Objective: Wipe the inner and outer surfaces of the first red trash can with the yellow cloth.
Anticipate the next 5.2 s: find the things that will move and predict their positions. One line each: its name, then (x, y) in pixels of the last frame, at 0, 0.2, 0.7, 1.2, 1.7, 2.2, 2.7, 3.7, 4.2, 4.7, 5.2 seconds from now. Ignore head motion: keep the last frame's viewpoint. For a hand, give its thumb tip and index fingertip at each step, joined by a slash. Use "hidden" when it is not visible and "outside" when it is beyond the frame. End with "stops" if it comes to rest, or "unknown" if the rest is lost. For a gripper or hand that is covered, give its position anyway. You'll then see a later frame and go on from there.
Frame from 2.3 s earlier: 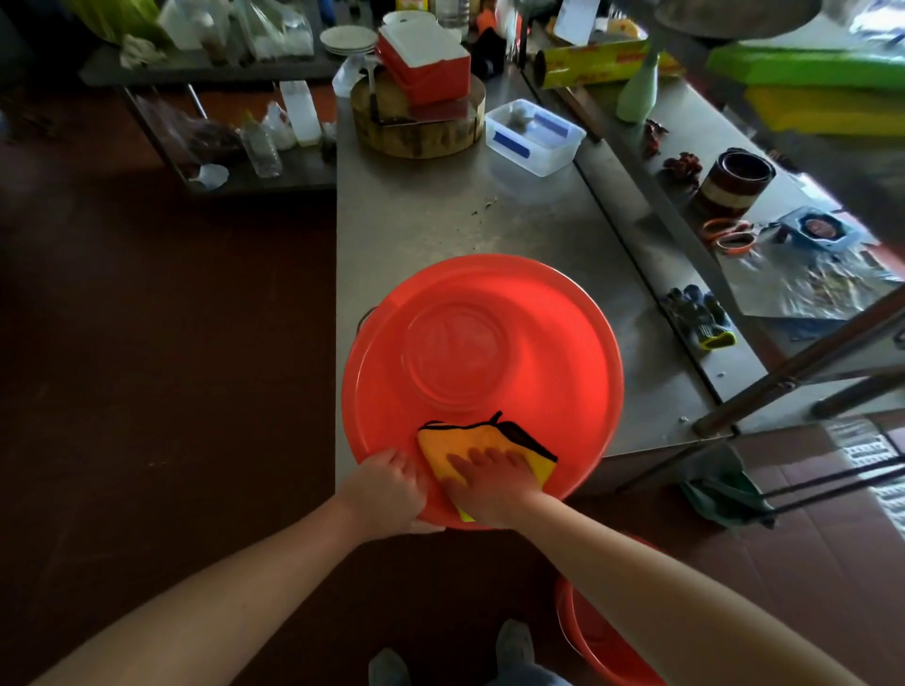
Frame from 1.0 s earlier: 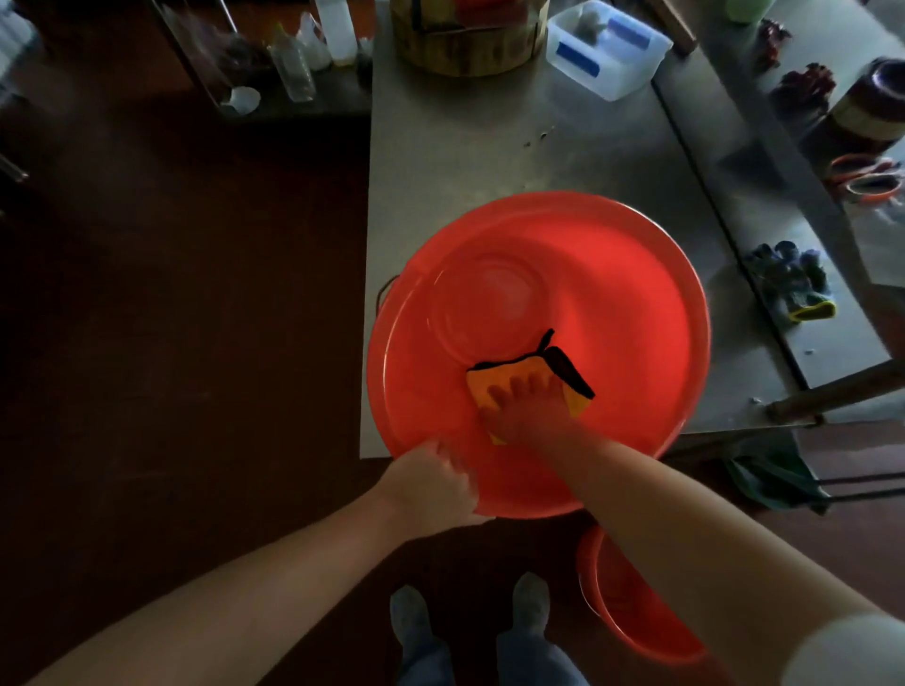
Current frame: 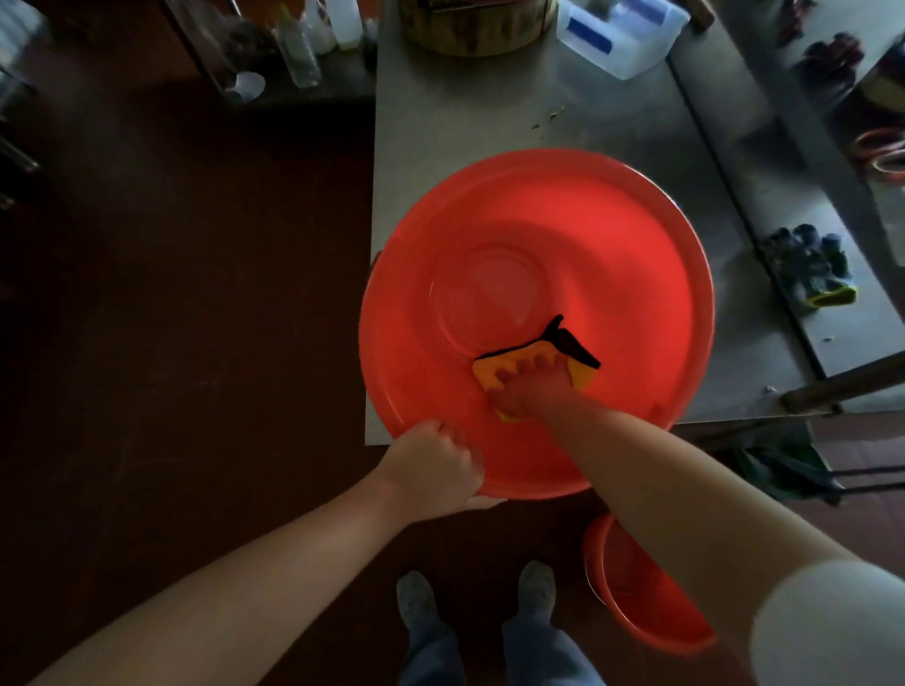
red plastic bucket with wire handle: (534, 322) (529, 321) (537, 327) (502, 321) (530, 327) (552, 354) (538, 353) (547, 363) (546, 356) (549, 364) (550, 349)
yellow cloth with black trim: (536, 369) (538, 383) (572, 431) (564, 409) (573, 416) (527, 407) (573, 346) (512, 403) (586, 382) (614, 399) (565, 444)
left hand: (500, 496)/(449, 465) (495, 494)/(441, 462) (467, 488)/(423, 443) (418, 458)/(410, 408) (465, 483)/(443, 434) (458, 511)/(423, 451) (454, 503)/(425, 436) (460, 520)/(428, 462) (477, 522)/(437, 456) (473, 524)/(432, 464) (473, 509)/(435, 448)
right hand: (492, 393)/(505, 370) (489, 406)/(505, 382) (548, 517)/(526, 433) (561, 488)/(531, 428) (526, 479)/(539, 420) (478, 420)/(492, 398) (547, 393)/(559, 372) (467, 420)/(479, 394) (531, 432)/(541, 404) (574, 452)/(581, 416) (520, 467)/(525, 438)

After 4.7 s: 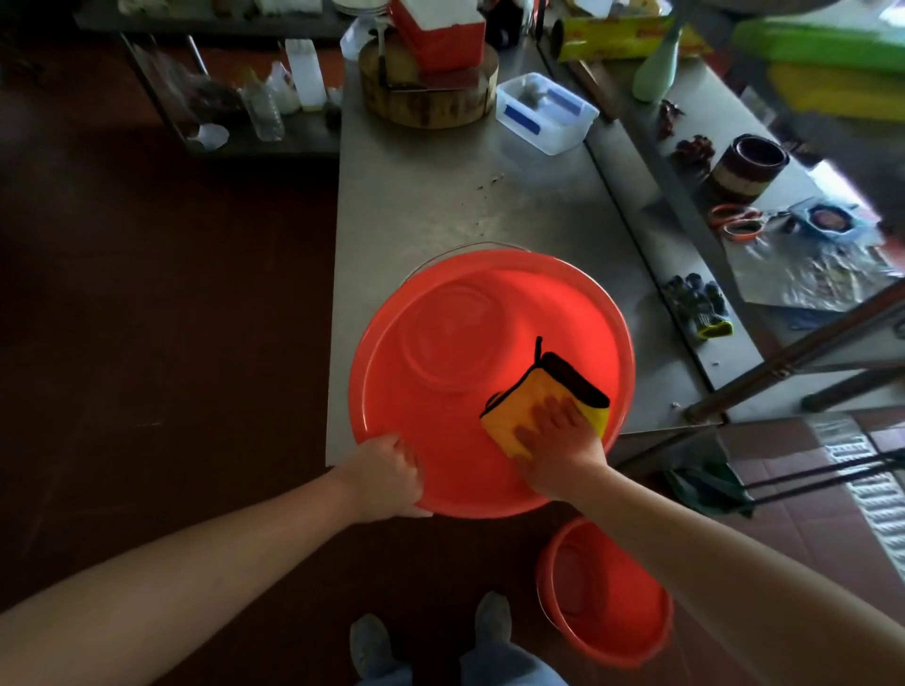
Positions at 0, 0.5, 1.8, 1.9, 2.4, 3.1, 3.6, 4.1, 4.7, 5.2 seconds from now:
red plastic bucket with wire handle: (491, 378) (490, 363) (494, 372) (498, 373) (482, 357) (457, 346) (468, 339) (491, 351) (503, 370) (486, 365)
yellow cloth with black trim: (546, 409) (505, 446) (502, 417) (497, 405) (504, 423) (484, 430) (505, 421) (508, 423) (518, 373) (485, 407)
left hand: (428, 518)/(391, 469) (427, 502)/(394, 453) (418, 506)/(388, 453) (417, 502)/(388, 454) (409, 492)/(382, 439) (377, 466)/(381, 421) (356, 415)/(364, 404) (433, 490)/(433, 443) (410, 492)/(411, 455) (419, 493)/(416, 453)
right hand: (514, 454)/(520, 426) (468, 466)/(473, 445) (464, 439)/(474, 418) (462, 424)/(472, 406) (463, 454)/(474, 428) (482, 498)/(463, 444) (509, 483)/(484, 431) (466, 452)/(481, 426) (520, 331)/(522, 366) (456, 428)/(464, 404)

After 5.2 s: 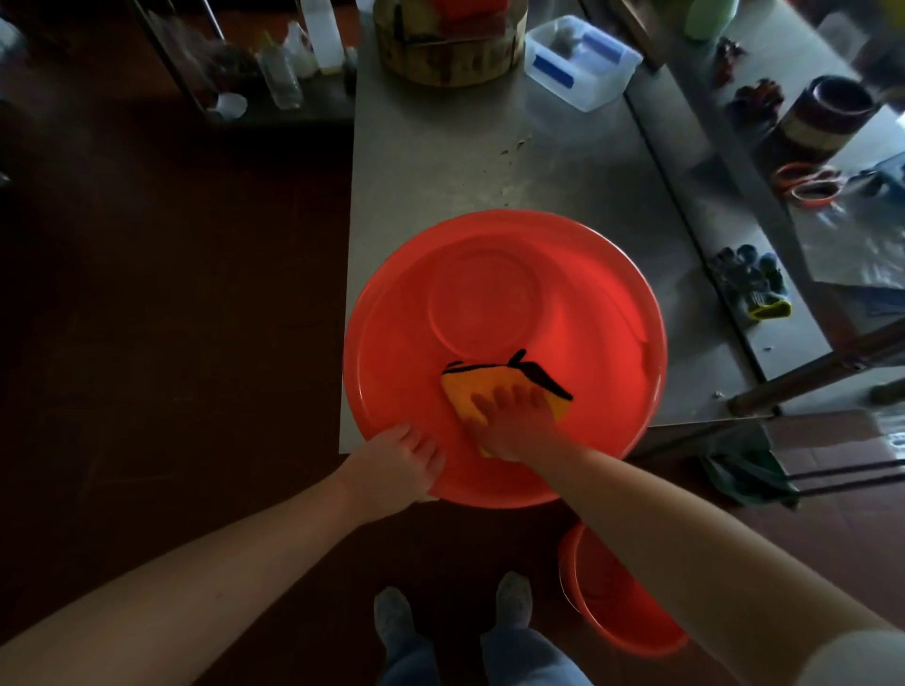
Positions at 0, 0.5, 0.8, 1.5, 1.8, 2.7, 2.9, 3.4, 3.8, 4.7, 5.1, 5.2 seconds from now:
red plastic bucket with wire handle: (505, 354) (519, 356) (514, 348) (524, 348) (536, 356) (542, 341) (536, 343) (527, 341) (528, 322) (506, 332) (525, 329) (531, 333)
yellow cloth with black trim: (505, 397) (513, 402) (550, 372) (555, 395) (554, 429) (523, 378) (528, 391) (543, 430) (521, 372) (527, 419) (532, 417) (540, 418)
left hand: (431, 492)/(429, 448) (443, 492)/(431, 442) (448, 498)/(429, 439) (465, 497)/(443, 442) (469, 507)/(441, 447) (470, 500)/(440, 454) (460, 499)/(439, 449) (445, 490)/(423, 441) (453, 487)/(434, 431) (361, 372)/(366, 360) (435, 440)/(442, 409) (432, 432)/(443, 412)
right hand: (472, 420)/(482, 393) (470, 424)/(485, 399) (523, 413)/(530, 385) (526, 430)/(533, 401) (509, 467)/(522, 434) (484, 396)/(493, 372) (488, 418)/(499, 391) (491, 452)/(503, 419) (479, 395)/(491, 373) (526, 495)/(495, 424) (533, 490)/(505, 421) (543, 488)/(514, 421)

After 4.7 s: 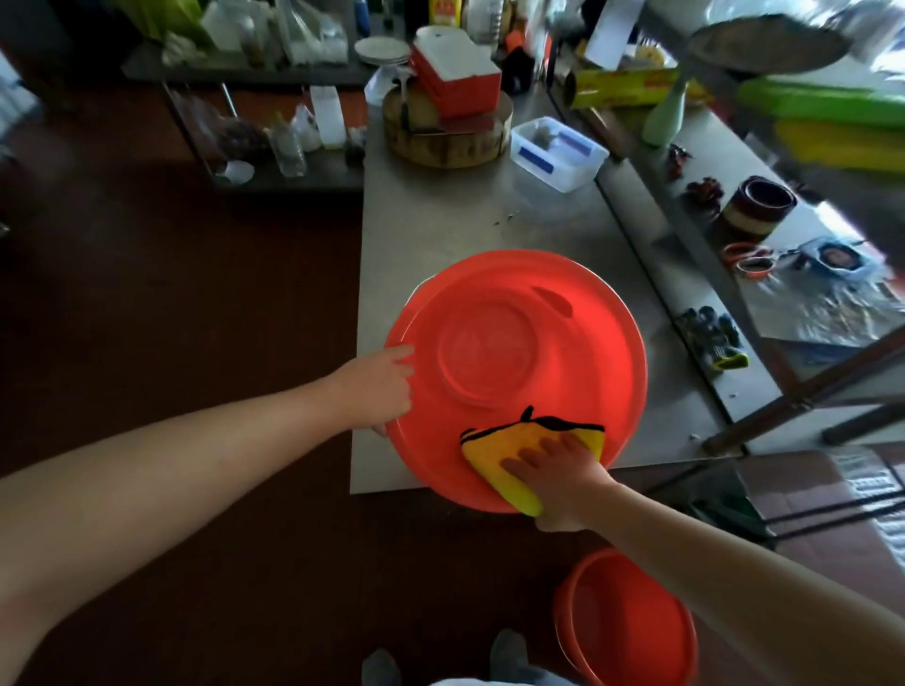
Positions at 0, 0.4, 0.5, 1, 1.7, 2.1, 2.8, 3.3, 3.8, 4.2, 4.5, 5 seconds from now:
red plastic bucket with wire handle: (513, 376) (529, 374) (534, 377) (527, 368) (526, 379) (534, 380) (536, 392) (546, 399) (543, 397) (545, 402) (532, 394) (529, 384)
yellow cloth with black trim: (532, 454) (536, 453) (543, 453) (541, 442) (522, 403) (504, 418) (522, 442) (567, 426) (563, 441) (531, 479) (550, 476) (525, 420)
left hand: (389, 410)/(391, 400) (452, 473)/(456, 445) (449, 465)/(457, 448) (443, 462)/(447, 430) (475, 513)/(455, 470) (490, 518)/(467, 472) (479, 521)/(460, 478) (488, 523)/(467, 477) (488, 532)/(463, 485) (483, 529)/(463, 482) (483, 522)/(454, 481) (491, 515)/(468, 472)
right hand: (534, 523)/(503, 460) (540, 519)/(512, 457) (548, 517)/(519, 457) (549, 504)/(519, 449) (500, 428)/(503, 413) (473, 447)/(481, 427) (491, 440)/(503, 430) (531, 429)/(545, 415) (531, 464)/(533, 440) (495, 494)/(500, 463) (507, 498)/(508, 465) (490, 437)/(497, 420)

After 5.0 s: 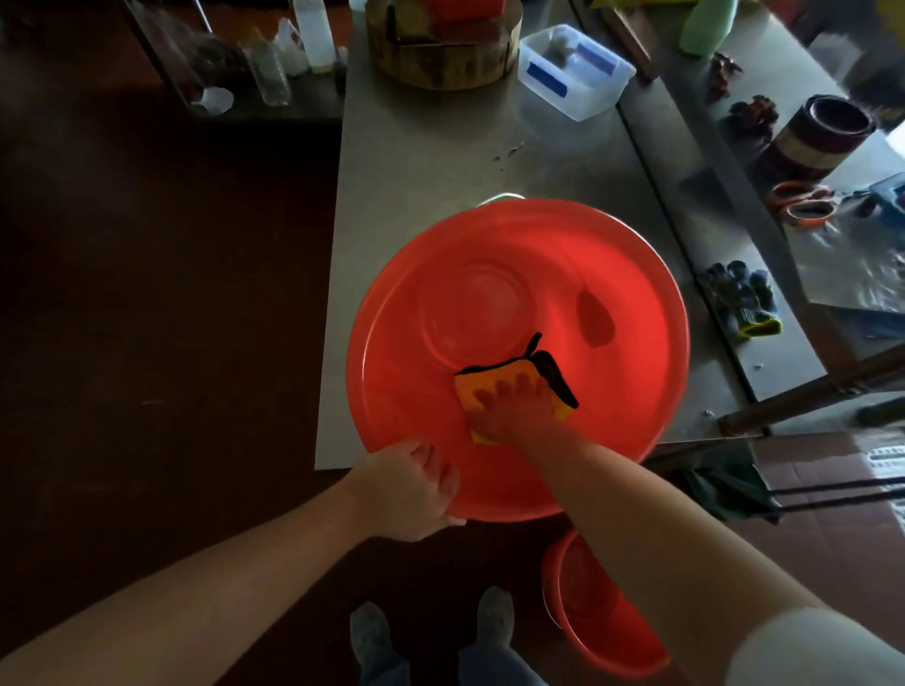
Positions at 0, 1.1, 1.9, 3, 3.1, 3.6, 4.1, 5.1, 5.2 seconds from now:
red plastic bucket with wire handle: (515, 356) (513, 356) (469, 362) (464, 336) (451, 340) (482, 359) (482, 361) (490, 360) (491, 359)
yellow cloth with black trim: (513, 393) (509, 410) (526, 431) (464, 416) (456, 402) (480, 384) (508, 369) (492, 425) (511, 419)
left hand: (461, 513)/(438, 459) (457, 519)/(428, 469) (319, 446)/(323, 413) (420, 493)/(391, 456) (421, 496)/(393, 454) (429, 515)/(405, 464) (433, 516)/(405, 466) (451, 517)/(418, 471) (449, 520)/(416, 477)
right hand: (471, 414)/(481, 392) (467, 433)/(474, 404) (544, 506)/(505, 454) (428, 423)/(433, 407) (414, 414)/(424, 392) (428, 403)/(443, 379) (476, 400)/(485, 377) (453, 447)/(461, 416) (474, 446)/(481, 416)

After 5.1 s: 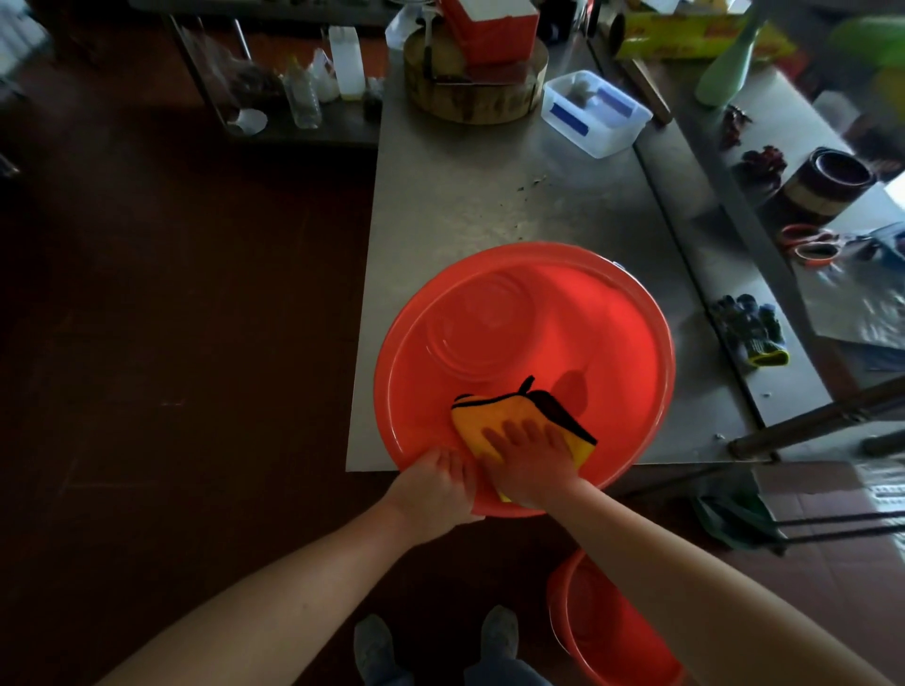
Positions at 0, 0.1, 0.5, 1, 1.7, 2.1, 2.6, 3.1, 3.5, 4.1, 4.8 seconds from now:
red plastic bucket with wire handle: (522, 373) (523, 373) (527, 370) (533, 368) (528, 362) (525, 361) (520, 341) (514, 320) stops
yellow cloth with black trim: (519, 434) (537, 429) (535, 451) (513, 405) (536, 454) (516, 411) (513, 395) (545, 408) (580, 379) (545, 368) (515, 290)
left hand: (483, 516)/(451, 473) (481, 520)/(449, 478) (483, 509)/(452, 462) (474, 513)/(444, 468) (479, 509)/(450, 466) (489, 509)/(464, 461) (494, 496)/(457, 461) (475, 455)/(437, 420) (467, 415)/(448, 377) (459, 398)/(440, 360) (461, 309)/(459, 283)
right hand: (483, 453)/(488, 426) (502, 453)/(508, 426) (492, 474)/(499, 446) (475, 421)/(483, 400) (492, 477)/(498, 444) (478, 428)/(485, 411) (483, 409)/(494, 407) (574, 386)/(532, 378) (518, 379)/(554, 379) (575, 374)/(562, 367) (534, 272)/(535, 280)

